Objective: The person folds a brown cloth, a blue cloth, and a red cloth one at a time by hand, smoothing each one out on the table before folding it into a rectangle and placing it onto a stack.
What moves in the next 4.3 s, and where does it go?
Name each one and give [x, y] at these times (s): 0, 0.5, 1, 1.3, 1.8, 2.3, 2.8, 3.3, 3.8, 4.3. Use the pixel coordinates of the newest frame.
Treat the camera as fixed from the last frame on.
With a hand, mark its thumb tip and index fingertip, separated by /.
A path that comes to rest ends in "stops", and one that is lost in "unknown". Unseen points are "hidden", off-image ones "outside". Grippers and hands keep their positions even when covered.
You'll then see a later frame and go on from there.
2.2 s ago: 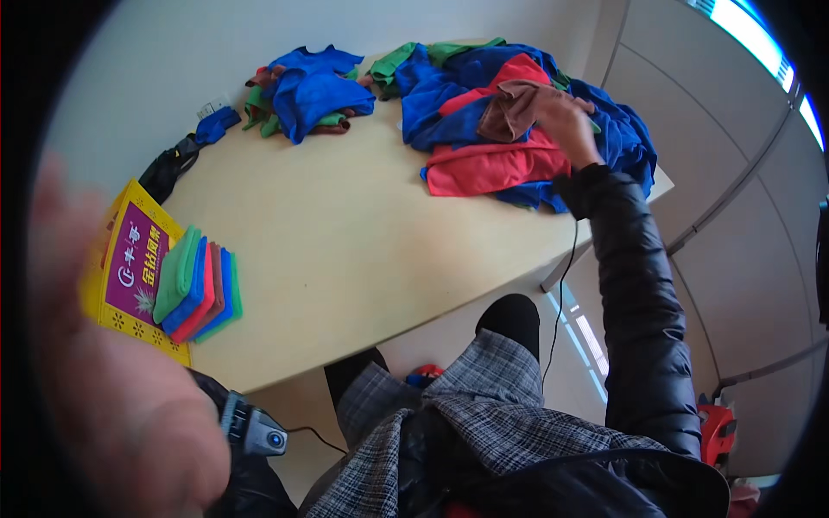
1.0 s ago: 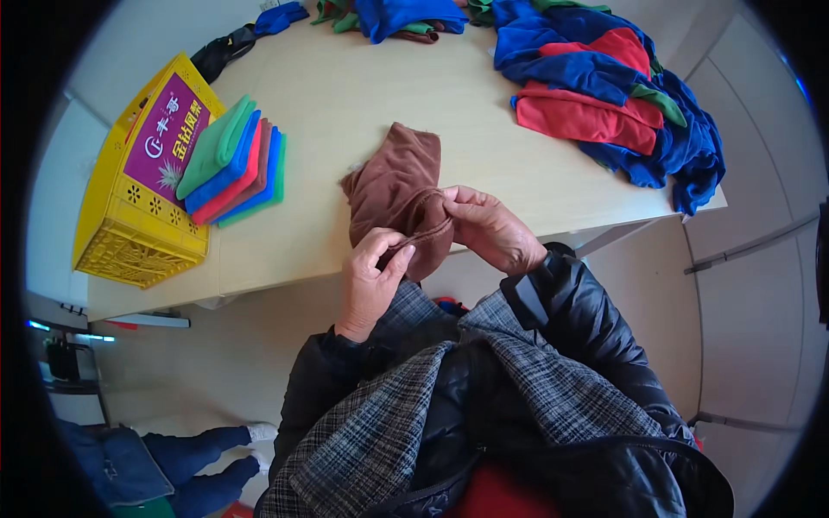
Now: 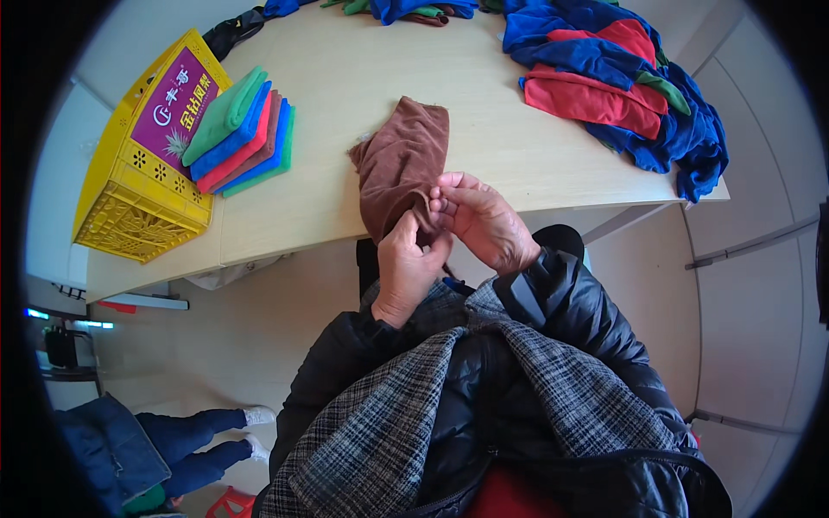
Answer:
brown cloth: [403, 168] [393, 141] [455, 163] [461, 167] [389, 126] [423, 134] [405, 157] [399, 136] [386, 143] [419, 36]
left hand: [445, 228]/[432, 223] [345, 108]/[357, 92] [426, 113]/[398, 50] [407, 72]/[408, 63] outside [236, 33]/[248, 30] [230, 67]/[242, 56] [211, 69]/[220, 67] [193, 127]/[194, 125] [256, 19]/[262, 24]
right hand: [449, 186]/[443, 179] [418, 201]/[432, 140] [444, 58]/[435, 72] [457, 91]/[452, 95] [523, 165]/[519, 163] [576, 133]/[577, 124] [544, 148]/[534, 143] [577, 122]/[569, 103] [661, 94]/[646, 74] outside

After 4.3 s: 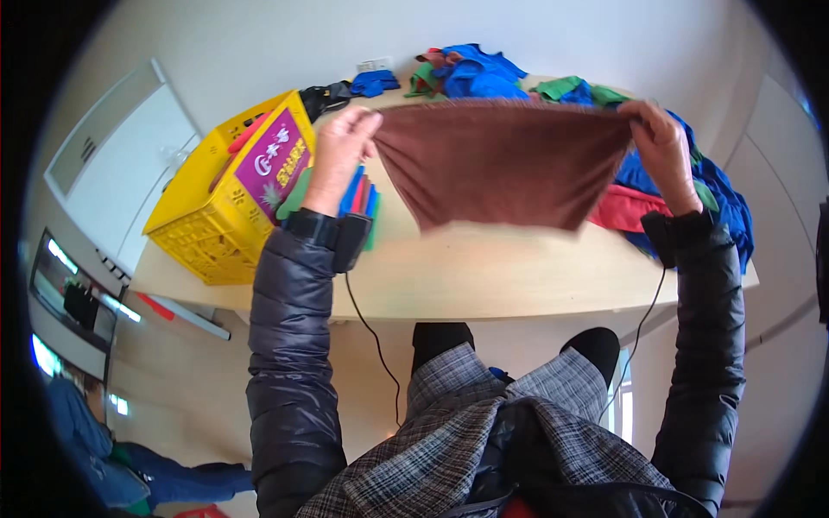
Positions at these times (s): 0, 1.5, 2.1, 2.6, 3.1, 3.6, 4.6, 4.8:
brown cloth: [503, 163] [490, 262] [491, 257] [486, 256] [488, 255] [494, 252] [491, 255] [490, 257]
left hand: [376, 116]/[379, 121] [450, 250]/[442, 218] [478, 224]/[473, 199] [449, 221]/[437, 197] [439, 286]/[431, 256] [471, 279]/[465, 250] [455, 241]/[448, 215] [460, 228]/[455, 204]
right hand: [637, 123]/[628, 110] [522, 232]/[523, 208] [508, 235]/[516, 208] [523, 231]/[532, 207] [524, 288]/[533, 257] [495, 292]/[505, 261] [518, 227]/[528, 202] [522, 218]/[532, 192]

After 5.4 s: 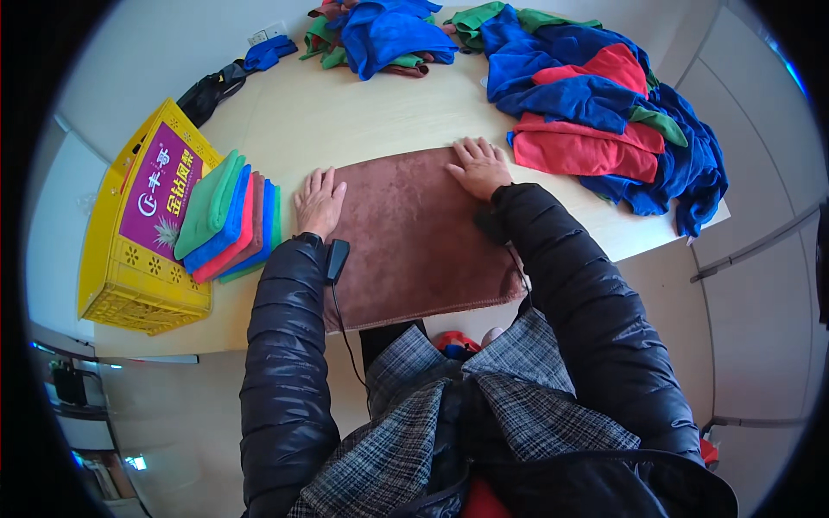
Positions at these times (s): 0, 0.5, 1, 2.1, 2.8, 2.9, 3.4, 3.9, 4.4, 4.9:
brown cloth: [414, 233] [416, 232] [418, 242] [408, 235] [407, 234] [413, 233] [410, 244] [417, 253] [405, 263] [413, 253]
left hand: [344, 185]/[330, 167] [387, 251]/[374, 217] [358, 317]/[349, 280] [324, 220]/[324, 220] [321, 227]/[306, 216] [327, 240]/[305, 222] [328, 277]/[309, 257] [327, 285]/[312, 267] [338, 284]/[319, 256] [408, 262]/[394, 232]
right hand: [448, 167]/[458, 141] [421, 263]/[420, 221] [502, 274]/[504, 231] [478, 196]/[476, 196] [487, 191]/[498, 200] [494, 192]/[504, 197] [504, 243]/[510, 223] [523, 248]/[521, 236] [475, 260]/[467, 237] [434, 251]/[430, 216]

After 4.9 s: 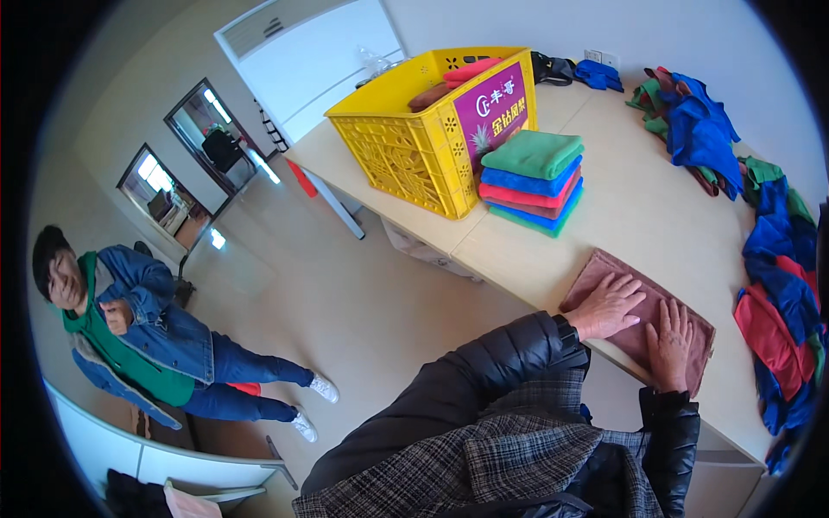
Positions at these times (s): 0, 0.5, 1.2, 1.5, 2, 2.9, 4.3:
brown cloth: [641, 317] [642, 321] [644, 326] [641, 318] [642, 321] [671, 329] [653, 329]
left hand: [637, 320]/[643, 291] [612, 293]/[610, 259] [630, 324]/[643, 296] [606, 293]/[611, 261] [592, 278]/[584, 268] [686, 299]/[685, 297] [630, 344]/[644, 307]
right hand: [653, 328]/[668, 302] [684, 340]/[702, 321] [646, 330]/[666, 309] [679, 341]/[699, 324] [648, 322]/[668, 302] [614, 367]/[631, 344] [651, 319]/[666, 297]

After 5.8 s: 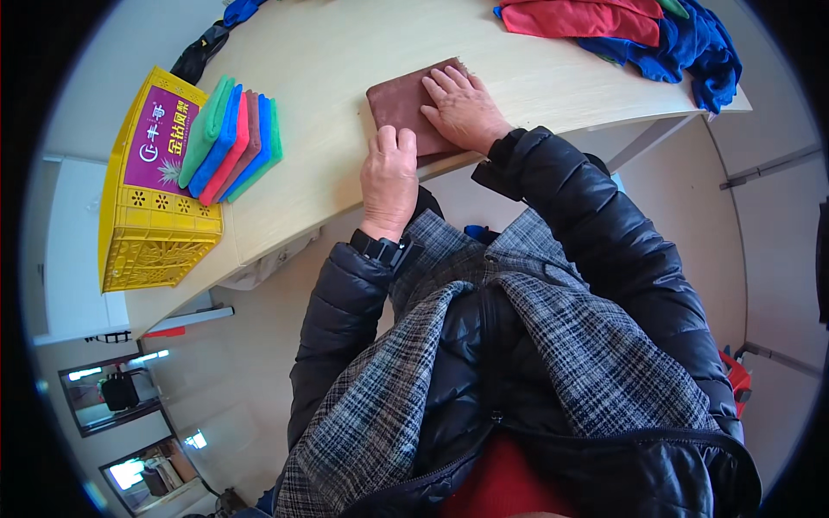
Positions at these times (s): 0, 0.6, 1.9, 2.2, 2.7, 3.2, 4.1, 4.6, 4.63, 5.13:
brown cloth: [421, 114] [420, 111] [421, 120] [419, 116] [430, 122] [426, 122] [419, 111] [438, 110] [439, 109] [445, 112]
left hand: [402, 156]/[406, 138] [402, 166]/[400, 152] [403, 115]/[383, 91] [417, 140]/[396, 104] [438, 157]/[417, 121] [439, 170]/[411, 126] [461, 141]/[458, 123] [437, 103]/[425, 78] [440, 104]/[426, 79] [427, 105]/[400, 83]
right hand: [424, 108]/[428, 77] [427, 112]/[431, 81] [423, 114]/[427, 81] [426, 113]/[428, 82] [435, 122]/[429, 91] [444, 118]/[441, 86] [426, 124]/[425, 94] [438, 113]/[440, 81] [440, 114]/[442, 81] [466, 109]/[476, 76]

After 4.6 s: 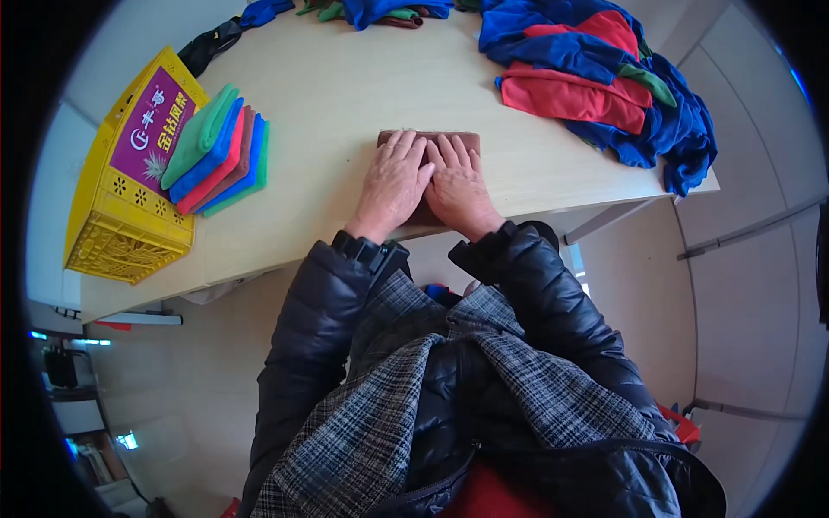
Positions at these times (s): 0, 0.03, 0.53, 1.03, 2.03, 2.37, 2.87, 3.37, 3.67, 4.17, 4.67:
brown cloth: [427, 175] [428, 174] [432, 178] [429, 176] [427, 176] [404, 189] [269, 216] [191, 130] [191, 124] [190, 131] [190, 131]
left hand: [427, 166]/[420, 138] [429, 167]/[420, 139] [415, 164]/[394, 136] [418, 171]/[418, 139] [415, 211]/[408, 180] [393, 249]/[402, 247] [220, 212]/[233, 192] [155, 144]/[162, 137] [156, 146]/[168, 138] [311, 189]/[310, 194] [373, 207]/[370, 209]
right hand: [425, 175]/[434, 143] [426, 176]/[435, 144] [451, 175]/[467, 144] [427, 169]/[435, 138] [436, 171]/[443, 139] [421, 177]/[429, 143] [437, 191]/[439, 163] [430, 195]/[433, 169] [432, 195]/[434, 167] [438, 199]/[433, 184] [613, 81]/[614, 83]

